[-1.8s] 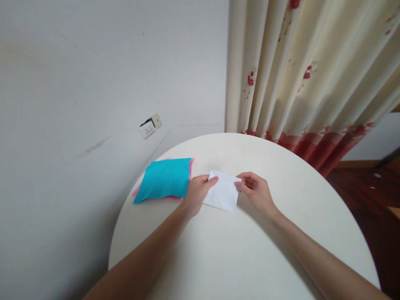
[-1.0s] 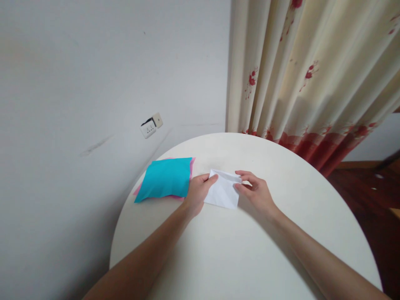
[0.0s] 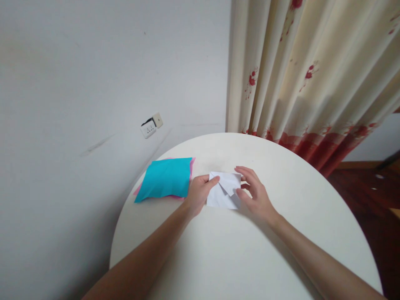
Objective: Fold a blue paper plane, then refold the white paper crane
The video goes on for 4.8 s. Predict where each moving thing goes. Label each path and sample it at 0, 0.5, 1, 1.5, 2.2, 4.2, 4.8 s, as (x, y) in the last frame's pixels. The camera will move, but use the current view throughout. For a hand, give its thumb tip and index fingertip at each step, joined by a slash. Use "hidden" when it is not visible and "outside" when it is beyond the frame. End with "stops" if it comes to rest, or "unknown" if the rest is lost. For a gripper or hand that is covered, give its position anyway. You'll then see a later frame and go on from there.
white folded origami paper: (224, 190) (226, 191) (227, 192) (233, 181) (235, 182) (228, 189) (226, 191)
left hand: (222, 177)/(224, 179) (220, 175)/(223, 180) (216, 171)/(219, 176) (220, 175)/(227, 180) (221, 176)/(228, 175) (229, 188)/(228, 185) (222, 176)/(223, 181)
right hand: (236, 190)/(233, 173) (231, 189)/(228, 187) (231, 190)/(229, 188) (237, 181)/(237, 178) (238, 181)/(238, 177) (230, 189)/(231, 194) (227, 195)/(226, 196)

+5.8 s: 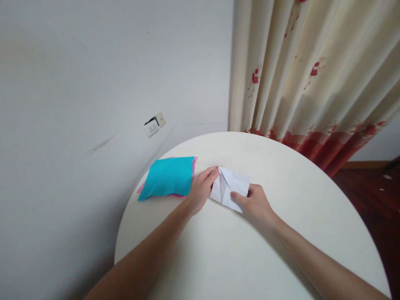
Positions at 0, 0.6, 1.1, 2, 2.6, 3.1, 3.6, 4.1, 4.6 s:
white folded origami paper: (229, 189) (228, 193) (231, 188) (228, 187) (228, 191) (233, 181) (232, 183) (232, 184) (231, 204)
left hand: (221, 174)/(223, 173) (224, 175)/(225, 181) (232, 188)/(231, 186) (228, 183)/(227, 182) (215, 167)/(219, 171) (235, 194)/(231, 195) (228, 181)/(231, 182) (225, 179)/(228, 179) (225, 191)/(222, 189)
right hand: (231, 195)/(230, 194) (230, 198)/(229, 196) (228, 194)/(227, 193) (229, 191)/(229, 199) (229, 194)/(228, 198) (235, 185)/(232, 187) (233, 187)/(230, 189) (234, 187)/(229, 189) (229, 200)/(225, 203)

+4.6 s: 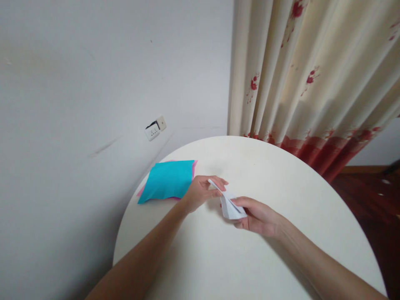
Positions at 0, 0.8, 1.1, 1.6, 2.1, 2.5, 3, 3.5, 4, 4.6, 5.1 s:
white folded origami paper: (230, 207) (221, 199) (223, 199) (223, 199) (224, 199) (224, 199) (223, 197) (223, 197) (225, 198) (234, 184) (233, 189)
left hand: (225, 193)/(222, 191) (220, 176)/(222, 183) (220, 175)/(224, 175) (221, 177)/(224, 179) (219, 177)/(224, 177) (218, 176)/(224, 179) (222, 178)/(224, 180) (222, 177)/(224, 179) (229, 186)/(227, 185) (224, 180)/(222, 182) (228, 189)/(224, 186)
right hand: (229, 202)/(225, 205) (228, 195)/(227, 201) (231, 193)/(230, 202) (231, 194)/(231, 201) (231, 193)/(231, 200) (231, 194)/(230, 200) (232, 192)/(231, 199) (232, 191)/(232, 201) (230, 195)/(231, 200) (239, 184)/(240, 189) (233, 190)/(237, 195)

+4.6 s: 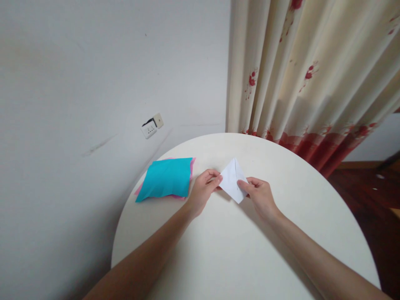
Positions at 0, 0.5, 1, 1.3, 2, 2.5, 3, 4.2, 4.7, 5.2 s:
white folded origami paper: (233, 181) (233, 186) (234, 186) (234, 185) (228, 191) (230, 192) (228, 201) (235, 183) (232, 187) (226, 203)
left hand: (223, 178)/(221, 179) (227, 186)/(223, 184) (230, 187)/(230, 169) (222, 180)/(234, 174) (231, 184)/(233, 187) (232, 185)/(232, 192) (225, 178)/(228, 183) (232, 187)/(231, 193) (231, 186)/(230, 192) (221, 176)/(222, 181)
right hand: (238, 181)/(239, 186) (232, 187)/(237, 192) (234, 185)/(238, 192) (234, 184)/(238, 192) (227, 193)/(228, 197) (227, 193)/(228, 199) (225, 203)/(226, 206) (231, 188)/(230, 189) (229, 191)/(228, 195) (226, 208)/(227, 211)

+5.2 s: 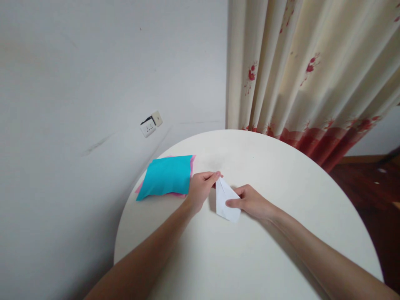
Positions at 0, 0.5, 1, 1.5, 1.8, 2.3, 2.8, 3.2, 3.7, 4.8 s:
white folded origami paper: (227, 200) (229, 188) (226, 193) (231, 183) (228, 183) (231, 184) (235, 184) (237, 186) (232, 185) (226, 180)
left hand: (221, 172)/(223, 178) (232, 184)/(231, 187) (223, 174)/(223, 181) (231, 185)/(228, 168) (225, 181)/(229, 173) (229, 182)/(229, 176) (225, 173)/(229, 172) (226, 175)/(232, 176) (222, 177)/(226, 184) (211, 170)/(213, 173)
right hand: (227, 205)/(228, 208) (227, 191)/(228, 196) (229, 188)/(232, 198) (233, 181)/(234, 191) (234, 179)/(233, 186) (242, 173)/(241, 184) (245, 170)/(242, 181) (246, 170)/(241, 180) (246, 175)/(248, 168) (242, 179)/(247, 187)

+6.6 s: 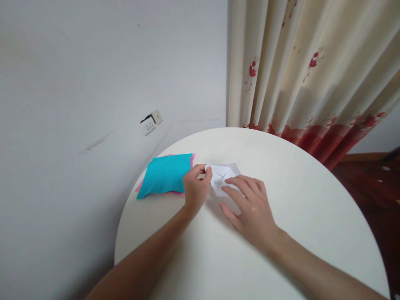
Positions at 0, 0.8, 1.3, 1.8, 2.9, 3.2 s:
white folded origami paper: (224, 179) (225, 185) (221, 195) (236, 181) (228, 196) (226, 201)
left hand: (209, 168)/(210, 172) (209, 167)/(206, 176) (214, 168)/(217, 169) (225, 174)/(234, 174) (224, 174)/(227, 179) (225, 174)/(228, 177)
right hand: (227, 198)/(224, 187) (253, 164)/(246, 163) (228, 187)/(222, 184) (239, 172)/(239, 183) (226, 193)/(227, 200) (224, 197)/(225, 201)

